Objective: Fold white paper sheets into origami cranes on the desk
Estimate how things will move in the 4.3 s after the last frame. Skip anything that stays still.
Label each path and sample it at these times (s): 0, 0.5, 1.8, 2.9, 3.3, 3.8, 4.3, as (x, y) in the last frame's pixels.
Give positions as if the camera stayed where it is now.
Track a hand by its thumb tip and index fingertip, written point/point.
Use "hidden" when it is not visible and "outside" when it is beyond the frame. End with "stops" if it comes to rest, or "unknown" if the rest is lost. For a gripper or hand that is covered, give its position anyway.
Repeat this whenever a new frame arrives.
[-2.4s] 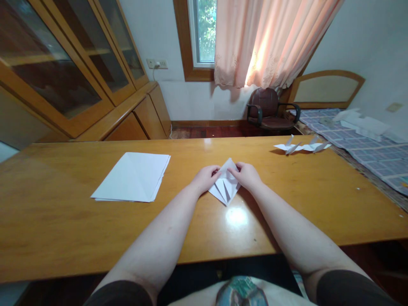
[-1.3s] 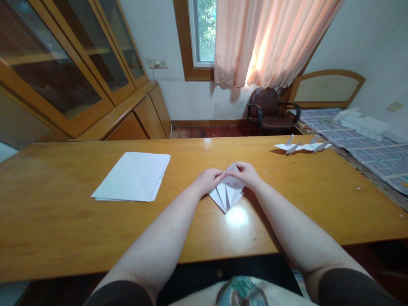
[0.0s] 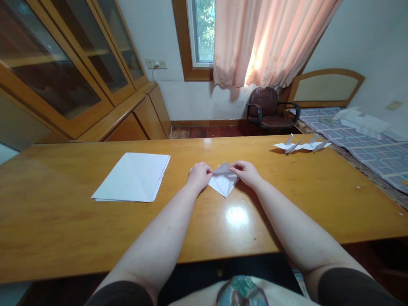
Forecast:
left hand: (212, 174)/(213, 175) (221, 176)/(217, 181) (221, 176)/(218, 178) (219, 177)/(218, 176) (217, 175)/(215, 174) (218, 172)/(215, 173) (222, 180)/(217, 173)
right hand: (229, 169)/(230, 171) (227, 173)/(229, 176) (227, 171)/(231, 174) (226, 176)/(231, 178) (224, 179)/(225, 178) (227, 184)/(224, 177) (225, 188)/(223, 179)

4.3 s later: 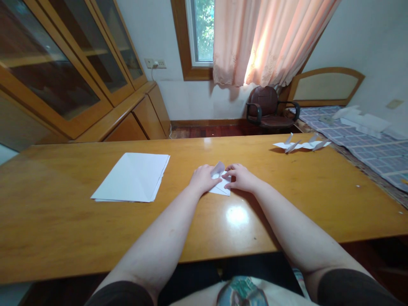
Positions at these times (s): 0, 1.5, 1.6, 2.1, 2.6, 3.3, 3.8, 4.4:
partly folded white origami paper: (220, 182) (220, 187) (220, 188) (218, 190) (219, 197) (221, 201) stops
left hand: (222, 179)/(216, 172) (223, 179)/(224, 172) (225, 178)/(224, 174) (224, 177)/(223, 175) (227, 184)/(228, 181) (228, 186)/(229, 184) (227, 188)/(226, 188) (227, 175)/(227, 180)
right hand: (225, 188)/(223, 179) (222, 178)/(226, 178) (222, 178)/(227, 179) (223, 179)/(228, 182) (226, 172)/(225, 172) (228, 166)/(226, 171) (225, 171)/(225, 172) (228, 168)/(227, 171)

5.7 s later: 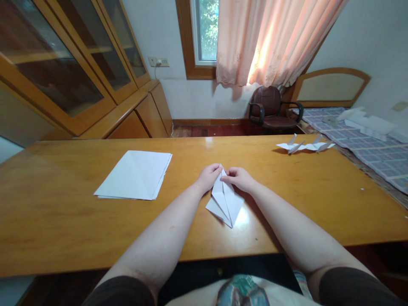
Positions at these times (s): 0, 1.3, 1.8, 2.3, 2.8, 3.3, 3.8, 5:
partly folded white origami paper: (225, 200) (228, 207) (234, 205) (227, 207) (227, 207) (227, 208) (228, 208) (219, 204)
right hand: (221, 179)/(227, 180) (222, 183)/(228, 186) (224, 180)/(226, 184) (228, 170)/(230, 174) stops

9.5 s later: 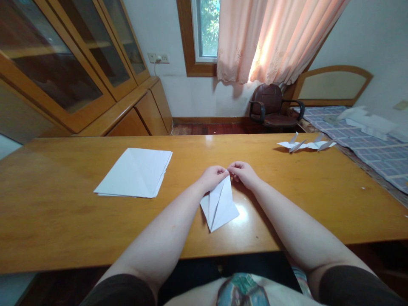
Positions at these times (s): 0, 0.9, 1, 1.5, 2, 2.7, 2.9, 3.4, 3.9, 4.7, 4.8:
partly folded white origami paper: (219, 204) (218, 204) (218, 204) (222, 203) (220, 196) (236, 197) (239, 200) (239, 202) (228, 195) (227, 205) (228, 206)
left hand: (229, 173)/(228, 177) (229, 174)/(228, 178) (229, 175)/(228, 178) (229, 171)/(226, 176) (226, 168)/(224, 171) (218, 169)/(219, 169) (214, 168)/(214, 168) (218, 175)/(219, 176) (223, 169)/(223, 169) (227, 170)/(226, 173) (227, 171)/(226, 173)
right hand: (228, 169)/(230, 172) (228, 170)/(229, 172) (228, 171)/(229, 172) (230, 163)/(232, 170) (224, 175)/(228, 179) (226, 176)/(229, 179) (226, 178)/(228, 180) (227, 181)/(229, 183) (227, 172)/(230, 176) (224, 177)/(230, 182) (224, 177)/(230, 183)

